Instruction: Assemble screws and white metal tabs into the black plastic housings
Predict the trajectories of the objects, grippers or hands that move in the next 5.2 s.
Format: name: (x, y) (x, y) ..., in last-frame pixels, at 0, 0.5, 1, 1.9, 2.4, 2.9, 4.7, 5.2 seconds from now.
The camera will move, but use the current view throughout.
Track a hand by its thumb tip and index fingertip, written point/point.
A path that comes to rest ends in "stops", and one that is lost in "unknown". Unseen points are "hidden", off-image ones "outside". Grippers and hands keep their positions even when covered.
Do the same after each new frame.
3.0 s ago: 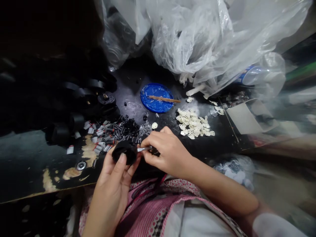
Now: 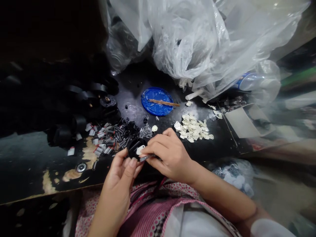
round black plastic housing: (137, 149) (136, 156) (8, 232) hidden hidden hidden hidden hidden
round black plastic housing: hidden hidden hidden (111, 169) (78, 167) (95, 164) hidden hidden
dark-handled flat screwdriver: (148, 157) (149, 171) (135, 164) (130, 162) (114, 143) (127, 150) (177, 103) (173, 103)
white metal tab: (141, 149) (140, 158) hidden hidden hidden hidden hidden hidden
left hand: (135, 157)/(129, 150) (142, 154)/(132, 153) (33, 206)/(8, 189) (105, 173)/(106, 159) (81, 165)/(78, 156) (95, 163)/(96, 153) unknown
right hand: (145, 154)/(144, 155) (145, 162)/(142, 165) (129, 171)/(118, 170) (113, 172)/(112, 164) (110, 148)/(113, 146) (115, 151)/(112, 150) (170, 107)/(172, 107) (171, 105)/(172, 104)

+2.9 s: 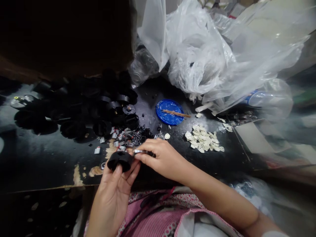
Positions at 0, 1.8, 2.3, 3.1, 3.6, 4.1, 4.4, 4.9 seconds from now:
round black plastic housing: (120, 161) hidden hidden (147, 154) (143, 157) (149, 163) (153, 179) (129, 163)
dark-handled flat screwdriver: (145, 153) (189, 114) (185, 114) (179, 133) (172, 145) (176, 154) (178, 163) (146, 150)
small metal spring: hidden hidden hidden hidden (154, 148) (161, 156) (163, 177) hidden
right hand: (135, 152)/(133, 151) (183, 117)/(184, 117) (183, 115)/(184, 115) (164, 136)/(167, 138) (158, 148)/(161, 148) (164, 166)/(158, 156) (164, 178)/(163, 177) (146, 151)/(145, 149)

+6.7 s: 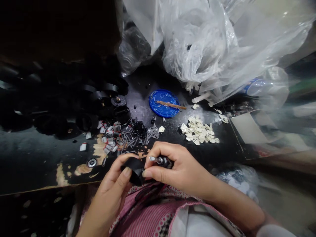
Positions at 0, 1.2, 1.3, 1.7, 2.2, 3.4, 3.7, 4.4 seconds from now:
round black plastic housing: (133, 170) (118, 164) (120, 164) (125, 162) (131, 159) (145, 151) hidden hidden
dark-handled flat screwdriver: (162, 161) (150, 164) (152, 164) (156, 181) (159, 137) (155, 159) (151, 159) (180, 138)
left hand: (131, 164)/(135, 158) (116, 160)/(115, 151) (118, 160)/(116, 149) unknown
right hand: (143, 174)/(150, 171) (147, 171)/(134, 161) (147, 171)/(136, 162) (154, 186)/(149, 190) (155, 136)/(157, 139) (152, 152)/(150, 156) (151, 156)/(152, 157) (174, 137)/(176, 139)

